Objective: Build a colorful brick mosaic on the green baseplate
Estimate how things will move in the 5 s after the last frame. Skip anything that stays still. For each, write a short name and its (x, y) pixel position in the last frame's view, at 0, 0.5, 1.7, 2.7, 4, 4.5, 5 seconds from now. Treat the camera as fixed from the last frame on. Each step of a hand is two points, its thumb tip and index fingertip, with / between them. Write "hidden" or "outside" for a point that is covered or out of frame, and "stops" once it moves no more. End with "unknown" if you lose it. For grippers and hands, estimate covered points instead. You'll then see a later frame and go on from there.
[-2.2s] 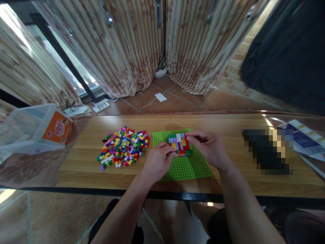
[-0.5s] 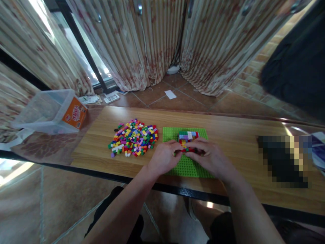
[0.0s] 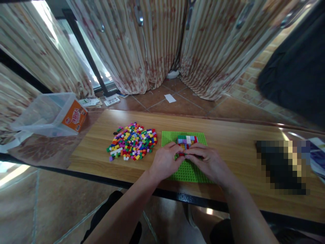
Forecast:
right hand: (186, 155)/(182, 157) (188, 155)/(183, 157) (197, 137)/(192, 137) stops

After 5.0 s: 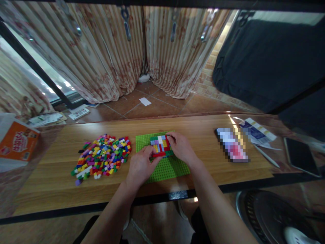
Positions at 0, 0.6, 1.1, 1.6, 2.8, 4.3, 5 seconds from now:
small red brick: hidden hidden hidden hidden (149, 146) (168, 141) (169, 140)
left hand: (160, 157)/(155, 157) (154, 159)/(155, 158) (123, 146)/(127, 143) (125, 142)/(129, 139) (149, 146)/(149, 145) (150, 151)/(154, 149) (151, 151)/(154, 150)
right hand: (168, 137)/(165, 136) (169, 137)/(165, 137) (169, 138)/(167, 137) (172, 137)/(168, 136) (149, 149)/(144, 145) (169, 139)/(169, 141) (171, 138)/(170, 142)

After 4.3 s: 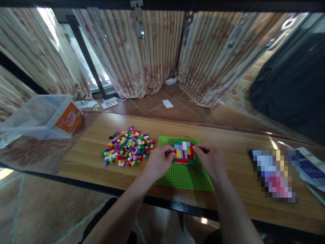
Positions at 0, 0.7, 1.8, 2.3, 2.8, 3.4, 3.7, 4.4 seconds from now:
small red brick: hidden hidden hidden hidden hidden (162, 144) (174, 148) (186, 145)
left hand: (173, 154)/(177, 152) (173, 154)/(176, 154) (174, 156)/(176, 155) (163, 150)/(167, 147) (154, 144)/(155, 145) (163, 144)/(167, 145) (173, 144)/(172, 148) (174, 142)/(174, 148)
right hand: (195, 147)/(193, 149) (197, 146)/(193, 149) (195, 145)/(193, 151) (194, 145)/(194, 148) (195, 145)/(194, 147) (199, 140)/(196, 142) (180, 149)/(178, 148) (188, 146)/(185, 146)

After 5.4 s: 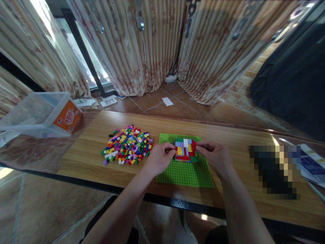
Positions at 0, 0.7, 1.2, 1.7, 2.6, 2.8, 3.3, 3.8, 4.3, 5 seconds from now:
small red brick: hidden hidden hidden (152, 142) (164, 142) (176, 145) (194, 143) (196, 148) stops
left hand: (175, 151)/(179, 152) (175, 152)/(178, 152) (175, 152)/(178, 153) (149, 142)/(154, 142) (163, 143)/(166, 144) (174, 147)/(178, 146) (177, 149)/(181, 145) (174, 150)/(177, 148) stops
right hand: (196, 147)/(195, 145) (195, 145)/(196, 143) (196, 145)/(196, 144) (201, 142)/(201, 141) (196, 140)/(195, 140) (182, 146)/(178, 145) (195, 144)/(192, 144) (197, 149)/(196, 149) stops

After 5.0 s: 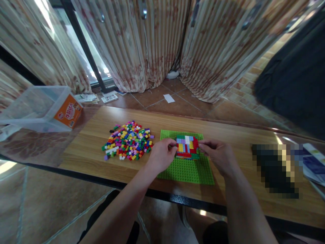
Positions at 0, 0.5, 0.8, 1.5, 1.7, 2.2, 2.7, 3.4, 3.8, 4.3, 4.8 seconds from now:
small red brick: hidden hidden hidden hidden (151, 146) (164, 142) (177, 145) (203, 143) (198, 147) stops
left hand: (175, 148)/(178, 147) (175, 148)/(178, 148) (175, 148)/(178, 147) (149, 146)/(154, 146) (151, 148)/(153, 149) (162, 144)/(166, 147) (175, 149)/(181, 139) (170, 145)/(175, 138) (171, 147)/(176, 141) (171, 149)/(176, 143) (173, 150)/(176, 145)
right hand: (197, 144)/(197, 144) (196, 144)/(198, 144) (198, 143)/(199, 143) (203, 140)/(204, 139) (202, 140)/(203, 139) (201, 138)/(201, 138) (178, 149)/(175, 146) (204, 142)/(203, 142) (197, 148)/(197, 149) stops

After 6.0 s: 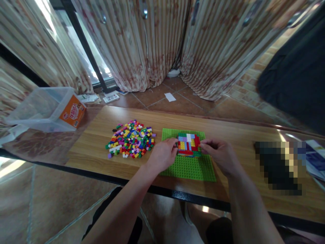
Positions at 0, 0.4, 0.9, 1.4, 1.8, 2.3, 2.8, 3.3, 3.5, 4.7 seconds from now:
green baseplate with brick mosaic: (187, 154) (188, 154) (190, 160) (193, 157) (186, 156) stops
small red brick: hidden hidden hidden hidden hidden hidden hidden (135, 129) (158, 137) hidden
left hand: (176, 149)/(179, 143) (176, 153)/(176, 132) (182, 156)/(181, 146) (189, 162)/(180, 157) (177, 159)/(173, 157) (160, 147)/(160, 148) (119, 135)/(121, 133) (134, 130)/(136, 134) (156, 138)/(158, 140) (175, 137)/(176, 138)
right hand: (200, 144)/(200, 145) (200, 141)/(197, 142) (200, 138)/(196, 136) (198, 126)/(195, 127) (191, 125)/(188, 127) (192, 129)/(191, 131) (191, 134)/(190, 135) (185, 133)/(184, 133) (173, 137)/(172, 131) (203, 133)/(198, 129)

